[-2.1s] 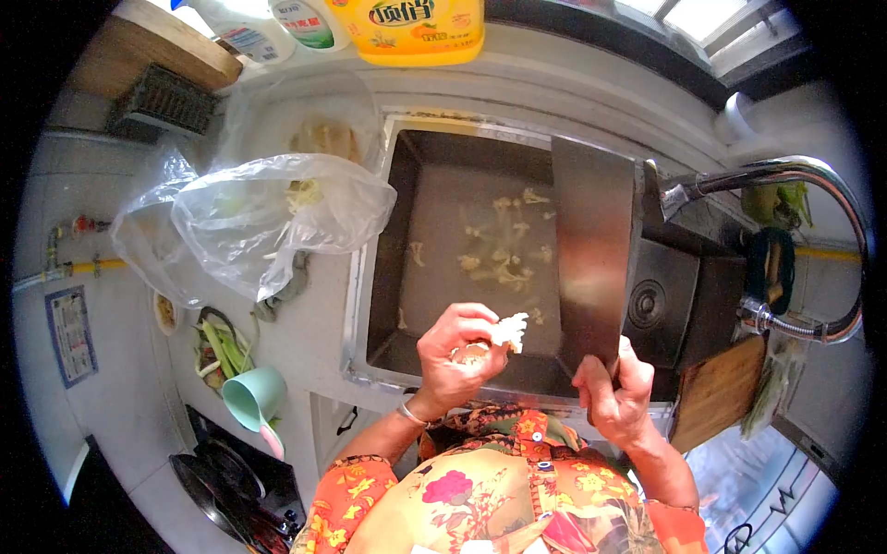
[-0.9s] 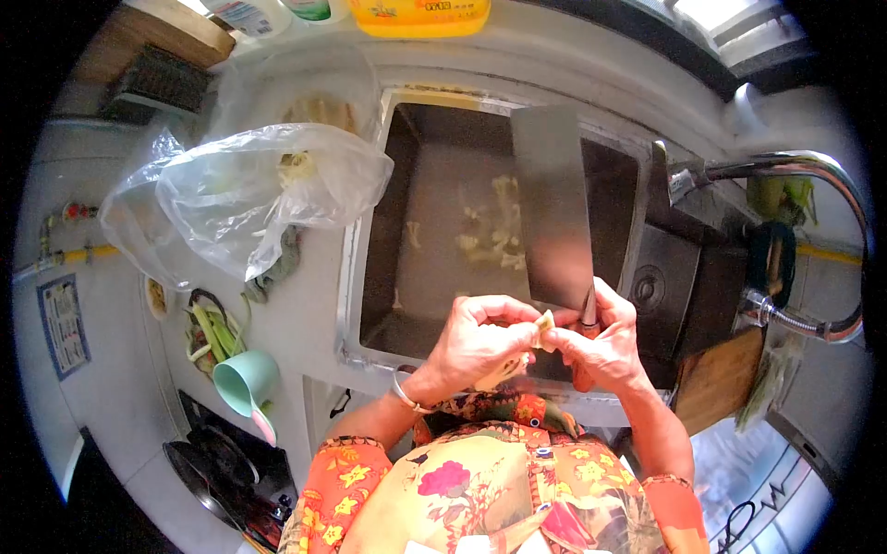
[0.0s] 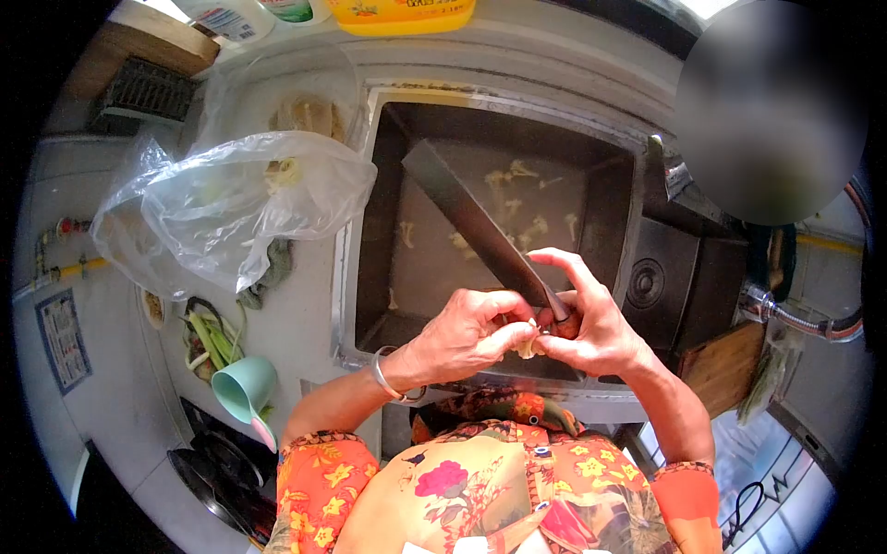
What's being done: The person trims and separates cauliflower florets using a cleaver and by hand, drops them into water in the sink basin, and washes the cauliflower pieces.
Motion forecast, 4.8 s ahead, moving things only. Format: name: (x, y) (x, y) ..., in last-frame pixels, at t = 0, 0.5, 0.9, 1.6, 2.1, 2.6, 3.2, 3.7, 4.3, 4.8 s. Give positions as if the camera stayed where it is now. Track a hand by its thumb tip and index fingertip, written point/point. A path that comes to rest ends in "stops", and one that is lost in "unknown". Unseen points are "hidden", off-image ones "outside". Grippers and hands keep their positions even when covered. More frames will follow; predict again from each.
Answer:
steel cleaver: (482, 233) (480, 236) (487, 226) (540, 217) (445, 324) (475, 312) (608, 224) (586, 227) (539, 260) (541, 262)
large cauliflower branch: (527, 339) (495, 372) (515, 337) (502, 321) (500, 344) (499, 367) (460, 302) (501, 283) (484, 265) (500, 267)
left hand: (532, 331)/(531, 330) (524, 332)/(530, 340) (531, 349)/(531, 312) (514, 294)/(505, 278) (500, 308)/(522, 295) (508, 317)/(517, 310) (463, 259)/(462, 250) (485, 267)/(480, 249) (477, 276)/(453, 248) (504, 282)/(475, 262)
right hand: (541, 338)/(536, 257) (553, 341)/(543, 267) (535, 331)/(540, 258) (552, 337)/(550, 297) (537, 342)/(530, 311) (556, 322)/(542, 293) (595, 306)/(592, 311) (578, 315)/(578, 326) (565, 354)/(559, 317) (570, 357)/(564, 319)

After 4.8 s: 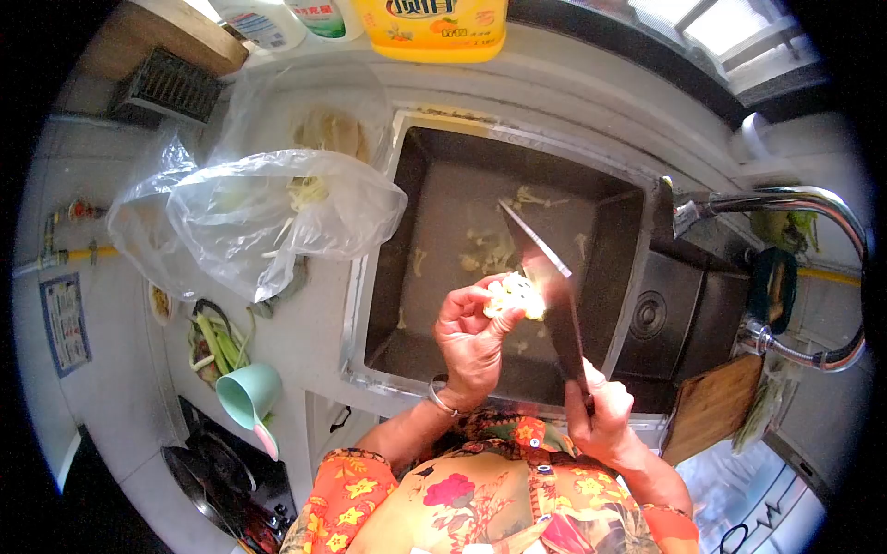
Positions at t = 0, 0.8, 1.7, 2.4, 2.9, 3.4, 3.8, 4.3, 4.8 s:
steel cleaver: (553, 294) (492, 379) (575, 220) (564, 234) (539, 307) (458, 373) (505, 338) (506, 317) (523, 281)
large cauliflower branch: (514, 296) (512, 311) (515, 335) (505, 338) (544, 446) (493, 491) (481, 448) (545, 438) (525, 396)
left hand: (517, 310)/(490, 290) (475, 324)/(488, 302) (490, 337)/(487, 313) (495, 337)/(509, 303) (532, 426)/(551, 411) (484, 487)/(467, 466) (494, 478)/(476, 448) (504, 413)/(490, 422) (544, 402)/(539, 388)
right hand: (576, 385)/(572, 349) (573, 383)/(566, 355) (542, 337)/(566, 298) (562, 350)/(583, 283) (564, 443)/(593, 376) (514, 501)/(525, 417) (492, 466)/(538, 384) (545, 433)/(549, 356) (543, 404)/(553, 325)

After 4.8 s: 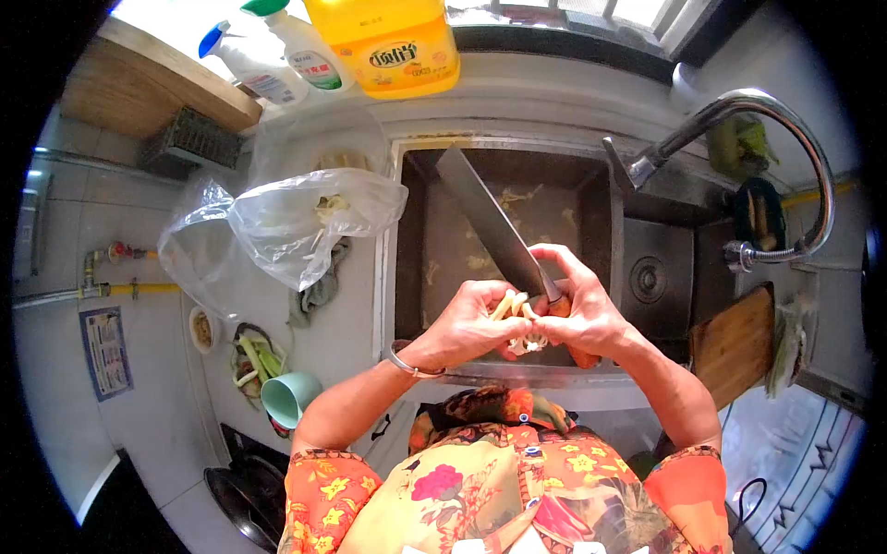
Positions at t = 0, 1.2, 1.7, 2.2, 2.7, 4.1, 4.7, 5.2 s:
steel cleaver: (496, 229) (593, 230) (572, 240) (575, 247) (550, 245) (490, 315) (477, 336) (482, 333)
long-stemmed cauliflower floret: hidden hidden hidden hidden (512, 269) (518, 264) (513, 259) (528, 261)
left hand: (535, 322)/(531, 316) (471, 295)/(467, 263) (479, 271)/(478, 264) (491, 276)/(491, 259) (506, 275)/(515, 275) (486, 274)/(510, 264) (508, 268)/(519, 267) (516, 272)/(530, 274)
right hand: (535, 324)/(529, 261) (586, 307)/(599, 262) (581, 318)/(593, 279) (579, 322)/(594, 288) (577, 299)/(570, 270) (572, 318)/(554, 281) (557, 320)/(547, 286) (562, 314)/(553, 283)

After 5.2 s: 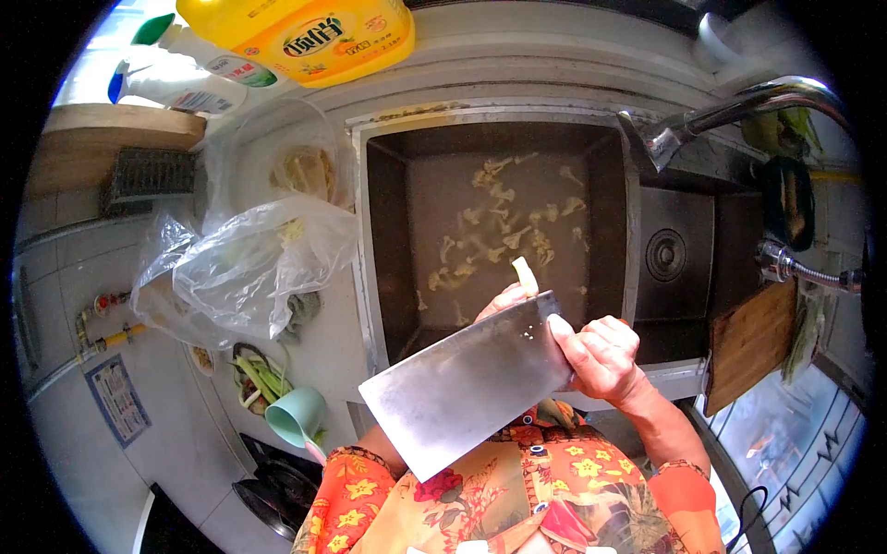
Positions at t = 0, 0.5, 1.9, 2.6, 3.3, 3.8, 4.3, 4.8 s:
steel cleaver: (471, 379) (479, 394) (569, 220) (569, 226) (463, 376) (476, 351) (505, 285) (571, 231)
long-stemmed cauliflower floret: hidden hidden hidden (491, 242) (494, 265) (520, 265) (521, 240) hidden
left hand: (511, 293)/(528, 295) (523, 314)/(537, 316) (481, 248)/(479, 238) (482, 258)/(485, 247) (495, 280)/(510, 278) (506, 288)/(516, 279) (501, 300)/(507, 299) (496, 257)/(499, 241)
right hand: (567, 345)/(554, 319) (568, 340)/(555, 320) (588, 281)/(584, 259) (585, 288)/(582, 266) (554, 341)/(534, 311) (568, 334)/(549, 294) (579, 312)/(558, 282) (599, 287)/(592, 267)

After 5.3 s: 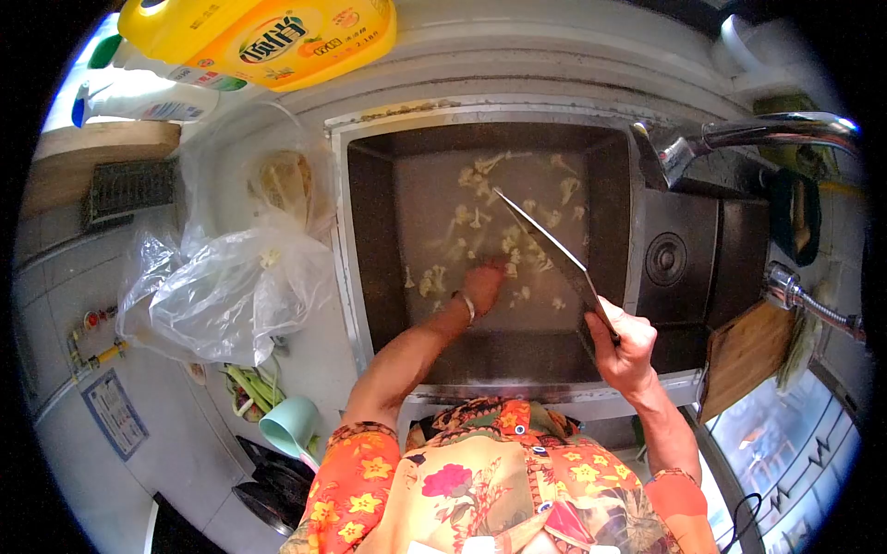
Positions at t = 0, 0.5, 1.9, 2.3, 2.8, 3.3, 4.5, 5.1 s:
steel cleaver: (559, 260) (550, 255) (553, 241) (462, 389) (460, 393) (469, 394) (481, 362) (600, 216)
small cauliflower floret: hidden (487, 277) (503, 258) (509, 275) (517, 281) (518, 278) (527, 298) hidden
left hand: (493, 283)/(499, 276) (487, 288)/(483, 284) (493, 257)/(500, 239) (491, 279)/(498, 258) (497, 281)/(500, 270) (498, 287)/(501, 275) (478, 329)/(496, 314) (515, 264)/(521, 250)
right hand: (592, 317)/(586, 298) (582, 316)/(578, 295) (579, 303)/(576, 279) (559, 346)/(548, 324) (560, 352)/(548, 324) (564, 340)/(552, 318) (562, 309)/(553, 290) (607, 284)/(605, 259)

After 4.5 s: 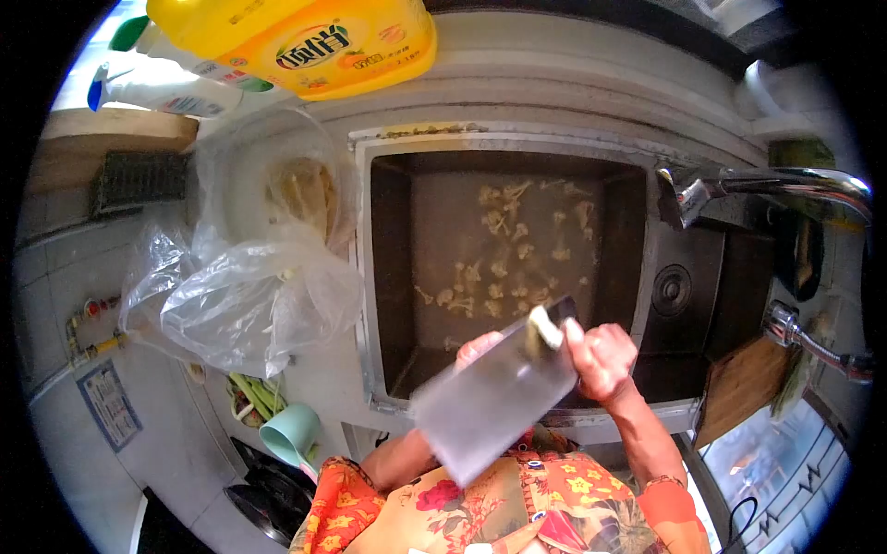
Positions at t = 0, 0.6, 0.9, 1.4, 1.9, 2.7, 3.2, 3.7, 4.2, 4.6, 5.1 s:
steel cleaver: (496, 388) (618, 252) (616, 251) (623, 244) (532, 314) (494, 380) (577, 238) (595, 240) (581, 240) (592, 232) (600, 241)
small cauliflower floret: hidden hidden hidden (518, 261) (531, 270) (556, 295) hidden hidden hidden hidden hidden
left hand: (499, 359)/(516, 344) (527, 289)/(533, 276) (522, 284)/(531, 260) (518, 265)/(522, 257) (518, 274)/(525, 263) (544, 296)/(547, 292) (503, 293)/(501, 275) (510, 290)/(519, 268) (517, 292)/(518, 280) (497, 276)/(489, 249) (497, 236)/(506, 205)
right hand: (576, 340)/(571, 323) (620, 318)/(620, 294) (619, 318)/(620, 295) (620, 313)/(622, 291) (596, 336)/(588, 303) (581, 342)/(574, 320) (595, 314)/(593, 292) (601, 309)/(602, 288) (594, 312)/(595, 292) (597, 309)/(599, 288) (601, 313)/(604, 292)

